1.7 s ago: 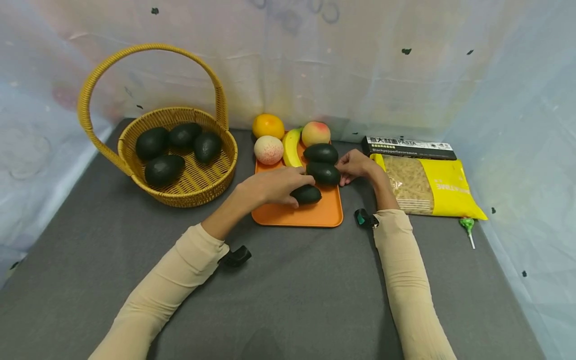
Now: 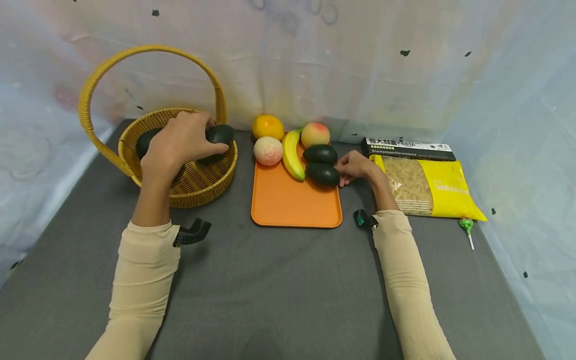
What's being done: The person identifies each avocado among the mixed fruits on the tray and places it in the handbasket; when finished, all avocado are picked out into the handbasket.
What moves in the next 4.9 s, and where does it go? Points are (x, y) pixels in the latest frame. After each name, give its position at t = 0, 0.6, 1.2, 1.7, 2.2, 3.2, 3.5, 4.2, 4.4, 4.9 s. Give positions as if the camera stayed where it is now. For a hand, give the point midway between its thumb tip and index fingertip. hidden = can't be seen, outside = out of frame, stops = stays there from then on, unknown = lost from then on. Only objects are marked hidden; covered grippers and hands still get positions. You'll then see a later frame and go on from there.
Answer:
dark green avocado: (218, 135) (216, 161) stops
dark green avocado: (323, 175) (323, 175) (323, 175) (323, 175) (323, 175) (322, 181) (321, 182) (325, 157) (317, 141) (298, 124)
left hand: (216, 140) (210, 161) (216, 151) (271, 147) (319, 160) (323, 179) (319, 182) (322, 157) (315, 141) (295, 123)

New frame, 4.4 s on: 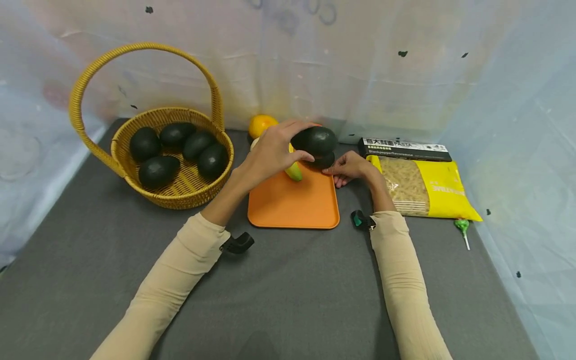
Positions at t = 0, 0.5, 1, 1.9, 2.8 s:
dark green avocado: (314, 141) (296, 124) (291, 122) (289, 126) (262, 124)
left hand: (313, 141) (293, 124) (288, 122) (289, 126) (260, 125)

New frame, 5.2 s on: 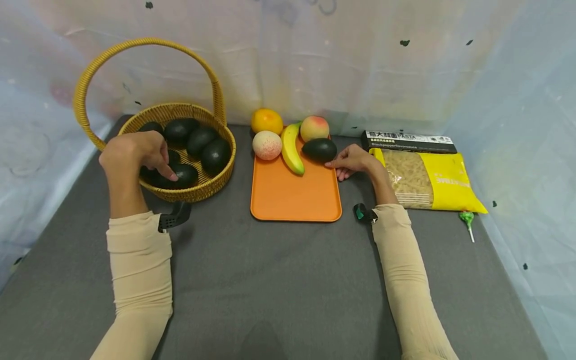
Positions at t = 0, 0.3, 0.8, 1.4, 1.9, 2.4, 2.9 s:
dark green avocado: (320, 151) (320, 151) (320, 151) (325, 151) (328, 153) (319, 140) (261, 123)
left hand: (165, 175) (175, 167) (223, 163) (325, 147) (330, 152) (320, 138) (268, 119)

